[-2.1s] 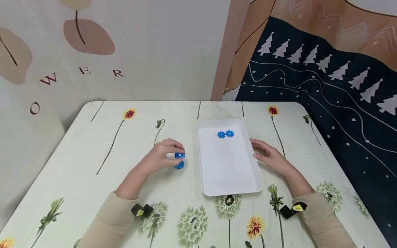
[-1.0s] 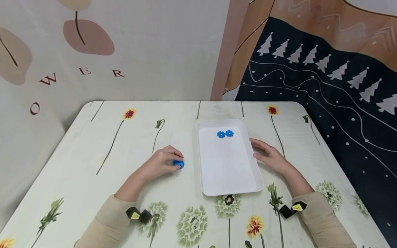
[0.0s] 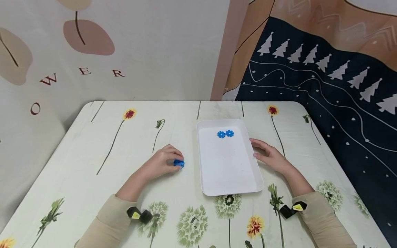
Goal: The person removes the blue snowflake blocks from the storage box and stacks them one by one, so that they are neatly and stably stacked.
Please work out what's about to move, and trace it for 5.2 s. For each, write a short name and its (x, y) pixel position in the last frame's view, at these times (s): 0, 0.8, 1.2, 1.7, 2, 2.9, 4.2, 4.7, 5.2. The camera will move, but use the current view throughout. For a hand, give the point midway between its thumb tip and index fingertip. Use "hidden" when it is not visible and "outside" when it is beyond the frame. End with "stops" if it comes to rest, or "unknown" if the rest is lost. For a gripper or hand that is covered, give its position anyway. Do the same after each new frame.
blue snowflake block: (221, 134) (221, 134) (221, 134) (221, 134) (221, 134) (221, 135) (220, 132) (216, 141) (202, 148)
left hand: (177, 165) (184, 149) (203, 140) (216, 136) (218, 134) (218, 137) (217, 133) (213, 142) (199, 149)

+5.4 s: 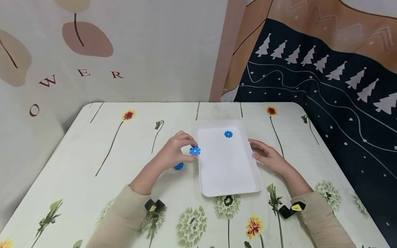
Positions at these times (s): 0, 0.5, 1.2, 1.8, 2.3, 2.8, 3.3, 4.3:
blue snowflake block: (195, 151) (182, 158) (177, 162) (177, 162) (178, 163) (178, 163) (178, 163) hidden
left hand: (191, 153) (178, 160) (174, 164) (173, 164) (173, 164) (175, 161) (192, 147) (223, 133)

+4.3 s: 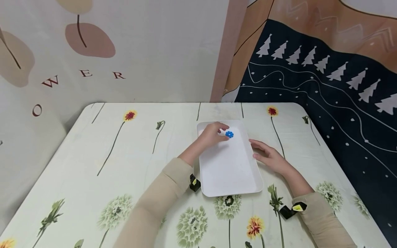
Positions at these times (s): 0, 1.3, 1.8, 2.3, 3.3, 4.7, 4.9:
blue snowflake block: (230, 134) (230, 135) (228, 136) (229, 134) (219, 140) (182, 156) (180, 159)
left hand: (224, 134) (225, 136) (224, 138) (224, 135) (213, 141) (176, 158) (174, 160)

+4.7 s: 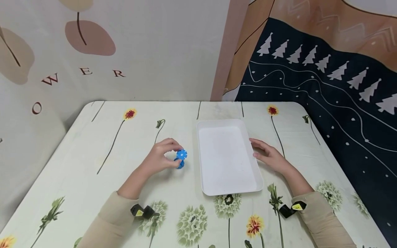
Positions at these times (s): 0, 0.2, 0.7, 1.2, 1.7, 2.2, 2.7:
left hand: (176, 156) (174, 159) (172, 162) stops

